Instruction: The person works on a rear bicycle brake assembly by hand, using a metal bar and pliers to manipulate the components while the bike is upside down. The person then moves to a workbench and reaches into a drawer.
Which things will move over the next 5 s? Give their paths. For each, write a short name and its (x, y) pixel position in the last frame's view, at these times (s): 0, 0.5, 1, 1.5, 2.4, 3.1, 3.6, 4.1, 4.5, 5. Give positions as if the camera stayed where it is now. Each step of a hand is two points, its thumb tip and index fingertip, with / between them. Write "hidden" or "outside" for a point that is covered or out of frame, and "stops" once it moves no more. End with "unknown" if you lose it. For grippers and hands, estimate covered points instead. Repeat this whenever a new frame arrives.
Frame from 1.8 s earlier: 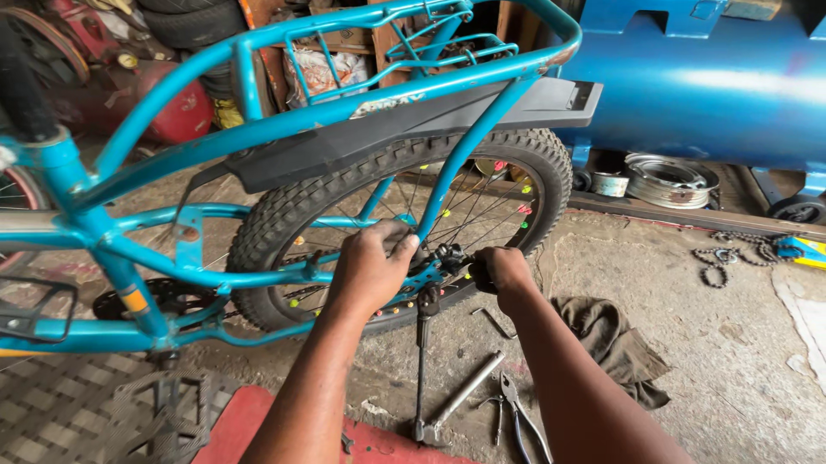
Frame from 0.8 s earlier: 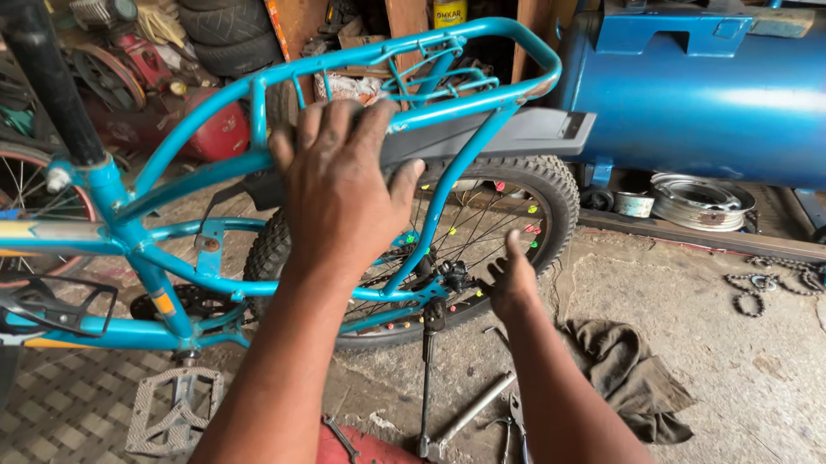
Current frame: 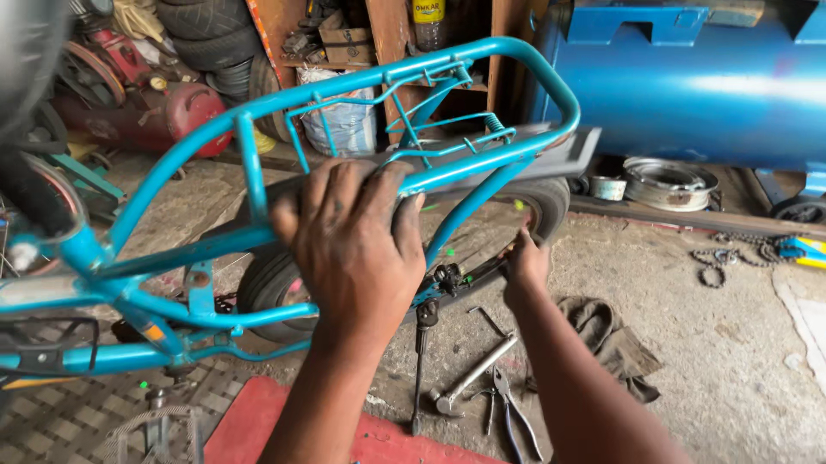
turquoise bicycle: (310, 232) (310, 228) (314, 231) (314, 229) (313, 232) (313, 228) (312, 230) (321, 235) (330, 228) (330, 237)
left hand: (421, 196)/(404, 167) (424, 196)/(407, 163) (429, 197)/(418, 164) (434, 196)/(421, 164) (431, 196)/(419, 162) (434, 192)/(421, 160) (434, 192)/(421, 161) (448, 200)/(437, 168) (451, 196)/(439, 165) (456, 201)/(444, 170)
right hand: (523, 222)/(519, 229) (462, 225)/(448, 216) (456, 266)/(465, 275) (449, 272)/(467, 283) (460, 249)/(461, 232) (452, 266)/(465, 282) (460, 263)/(472, 276) (489, 234)/(498, 214) (486, 261)/(492, 281) (465, 281)/(489, 291)

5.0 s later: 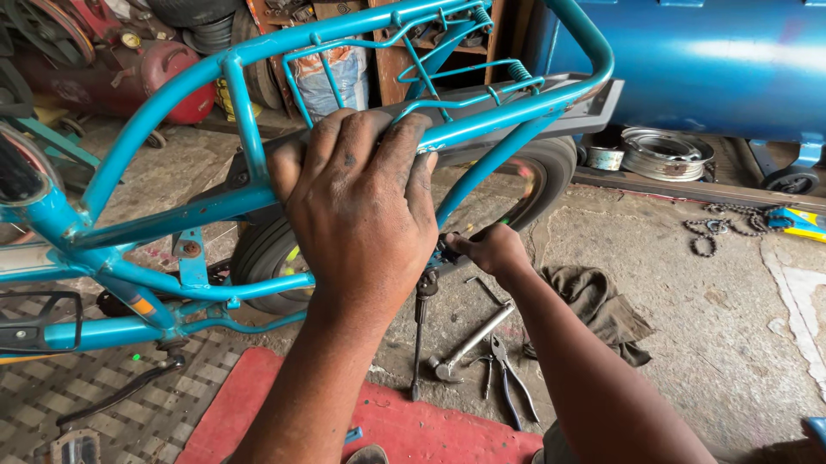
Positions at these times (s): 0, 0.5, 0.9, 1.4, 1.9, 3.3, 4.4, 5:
turquoise bicycle: (303, 197) (321, 190) (353, 174) stops
L-shaped hex key: (485, 289) (485, 289) (485, 289) (485, 289) (485, 289) (489, 256) (532, 224) (489, 256)
metal-handled hammer: (472, 340) (472, 340) (472, 340) (472, 340) (472, 340) (505, 347) (497, 324) (497, 324)
left hand: (434, 155)/(420, 121) (433, 162)/(420, 126) (470, 206)/(462, 152) (472, 235)/(477, 207) (467, 253)/(461, 241) (450, 262)/(440, 237) (456, 273)/(443, 230) (464, 271)/(462, 274)
right hand: (449, 243)/(473, 253) (474, 268)/(490, 266) (504, 359)/(509, 348) (496, 329)/(516, 299) (494, 311)/(499, 307) (504, 317)/(507, 335) (505, 267)/(503, 259) (493, 277)/(494, 265)

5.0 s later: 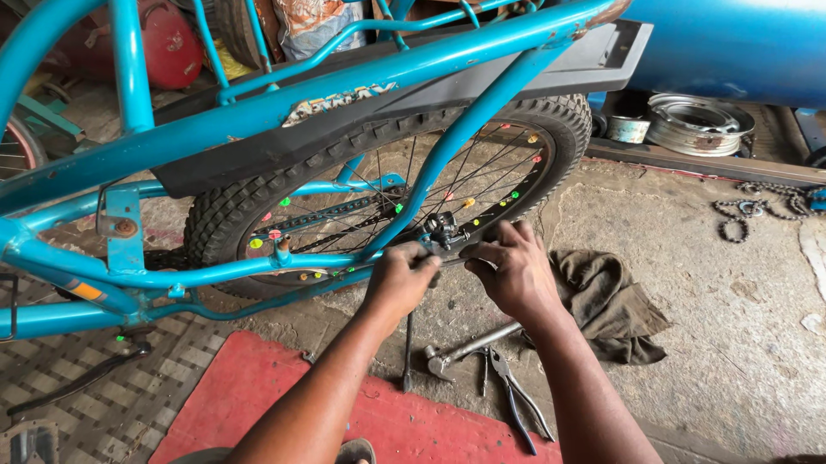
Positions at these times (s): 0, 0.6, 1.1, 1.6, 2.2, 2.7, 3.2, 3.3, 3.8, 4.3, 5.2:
L-shaped hex key: (454, 262) (407, 291) (370, 258) (376, 251) hidden hidden (443, 217) (454, 207) (478, 245) (459, 226) (459, 226)
left hand: (438, 261)/(436, 263) (434, 259)/(435, 268) (420, 248)/(430, 253) (421, 246)/(433, 254) (428, 245)/(426, 265) (431, 250)/(439, 260) (438, 259)/(414, 225) (444, 255)/(419, 206) (446, 239)/(436, 213) stops
right hand: (469, 268)/(469, 254) (465, 297)/(440, 288) (465, 254)/(465, 242) (448, 239)/(444, 223) (437, 269)/(447, 254) (457, 248)/(468, 262) (476, 229)/(471, 228) (472, 232)/(469, 234) (472, 242)/(468, 250) (467, 238)/(463, 242) (467, 236)/(457, 218)

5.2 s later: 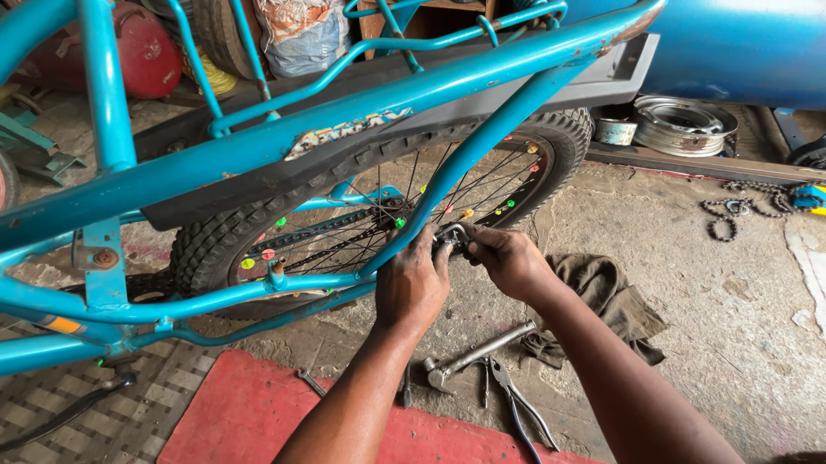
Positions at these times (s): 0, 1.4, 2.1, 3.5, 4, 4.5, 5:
L-shaped hex key: (467, 241) (500, 224) (480, 224) (477, 406) (477, 406) hidden hidden
left hand: (449, 247)/(434, 226) (443, 253)/(416, 213) (452, 251)/(426, 212) (517, 277)/(496, 232) outside unknown
right hand: (470, 246)/(459, 228) (505, 233)/(497, 226) (485, 226)/(480, 220) (809, 113)/(765, 55) unknown

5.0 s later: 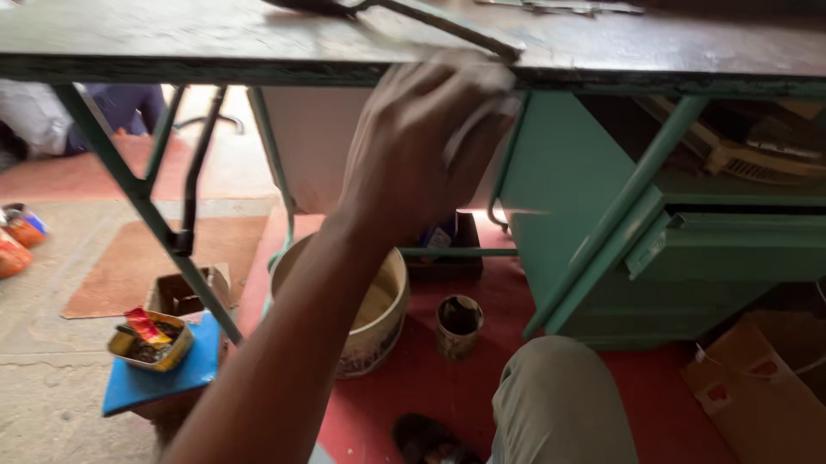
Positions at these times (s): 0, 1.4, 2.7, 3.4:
left hand: (498, 112)/(494, 91) (632, 58)/outside (654, 98)/(612, 20) (653, 101)/(609, 24)
right hand: (778, 93)/(753, 72) (789, 174)/(780, 162) (821, 219)/outside (810, 195)/outside

